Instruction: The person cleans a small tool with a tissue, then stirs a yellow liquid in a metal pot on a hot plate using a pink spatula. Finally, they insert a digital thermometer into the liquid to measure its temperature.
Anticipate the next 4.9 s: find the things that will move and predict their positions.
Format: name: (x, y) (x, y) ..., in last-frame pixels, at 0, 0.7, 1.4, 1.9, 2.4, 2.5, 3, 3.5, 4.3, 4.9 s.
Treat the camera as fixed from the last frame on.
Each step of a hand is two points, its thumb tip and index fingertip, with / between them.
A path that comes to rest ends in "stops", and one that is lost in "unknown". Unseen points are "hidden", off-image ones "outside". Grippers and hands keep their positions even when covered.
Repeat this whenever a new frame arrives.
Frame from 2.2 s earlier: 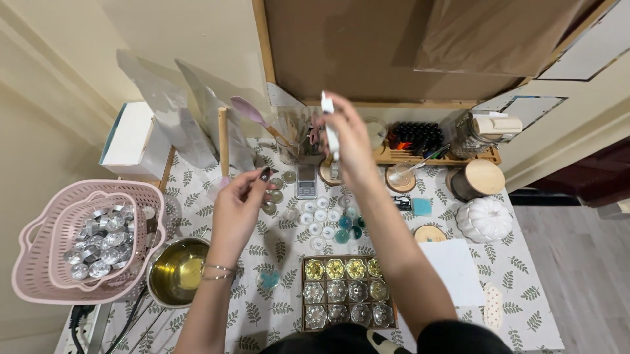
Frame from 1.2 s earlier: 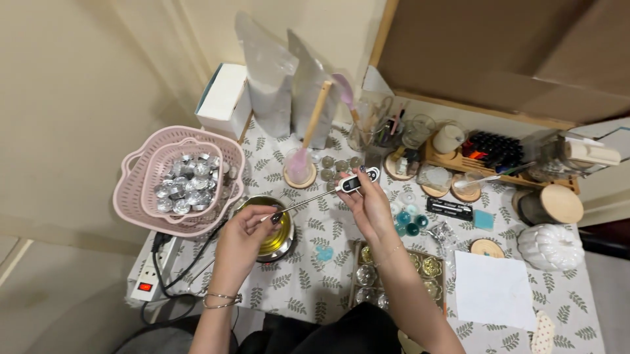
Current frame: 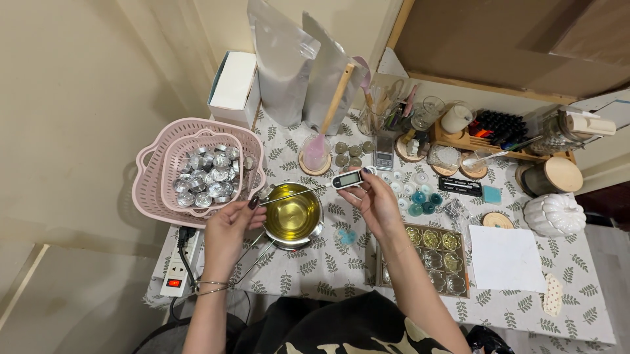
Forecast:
white digital probe thermometer: (343, 181) (347, 181) (361, 177) (363, 177) (358, 179) (359, 179) (359, 181) (362, 181) (336, 187) (337, 188)
left hand: (249, 206)/(257, 204) (252, 206)/(258, 197) (223, 212)/(226, 204) (226, 214)/(229, 204) (232, 216)/(235, 204) (233, 216)/(235, 204) (235, 215)/(237, 203) (231, 214)/(233, 202) (223, 218)/(226, 207) (228, 219)/(230, 206)
right hand: (366, 174)/(351, 170) (370, 174)/(358, 171) (387, 175)/(379, 173) (389, 178)/(376, 172) (388, 181)/(376, 166) (388, 181)/(375, 167) (389, 182)/(376, 168) (389, 181)/(380, 167) (361, 176)/(353, 167) (363, 178)/(355, 171)

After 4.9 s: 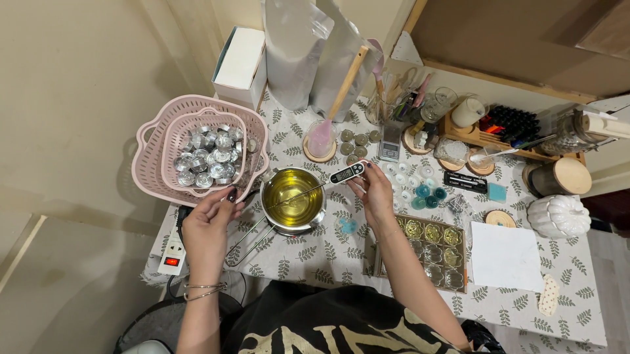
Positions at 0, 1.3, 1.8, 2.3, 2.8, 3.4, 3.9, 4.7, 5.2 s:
right hand: (367, 167)/(360, 160) (371, 167)/(369, 163) stops

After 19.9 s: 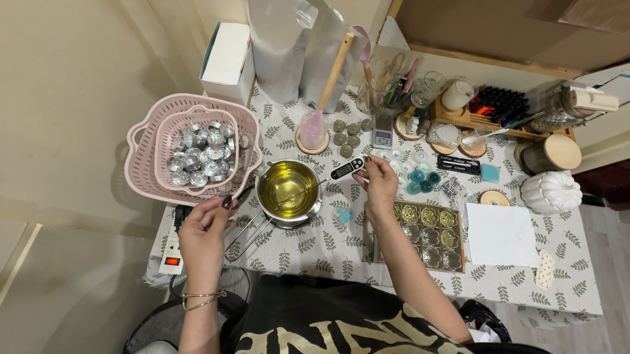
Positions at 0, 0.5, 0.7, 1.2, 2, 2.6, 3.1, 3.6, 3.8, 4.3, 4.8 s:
white digital probe thermometer: (340, 171) (341, 170) (341, 170) (340, 170) (339, 170) (338, 171) (335, 160) (319, 138) (310, 137) (312, 138) (321, 140)
left hand: (225, 206)/(227, 200) (223, 206)/(224, 199) (224, 204)/(225, 197) (223, 200)/(234, 205) (215, 195)/(230, 201) (220, 189)/(219, 184) (216, 192)/(216, 189) (204, 204)/(205, 201) (197, 211)/(198, 208) (199, 216)/(200, 212) (202, 216)/(205, 213)
right hand: (369, 161)/(366, 158) (369, 160)/(365, 157) (369, 160)/(365, 157) (369, 160)/(365, 157) (368, 160)/(364, 156) (367, 163)/(363, 160) (364, 149)/(359, 145) (335, 115)/(330, 115) (322, 111)/(318, 111) (325, 113)/(321, 114) (337, 118)/(332, 117)

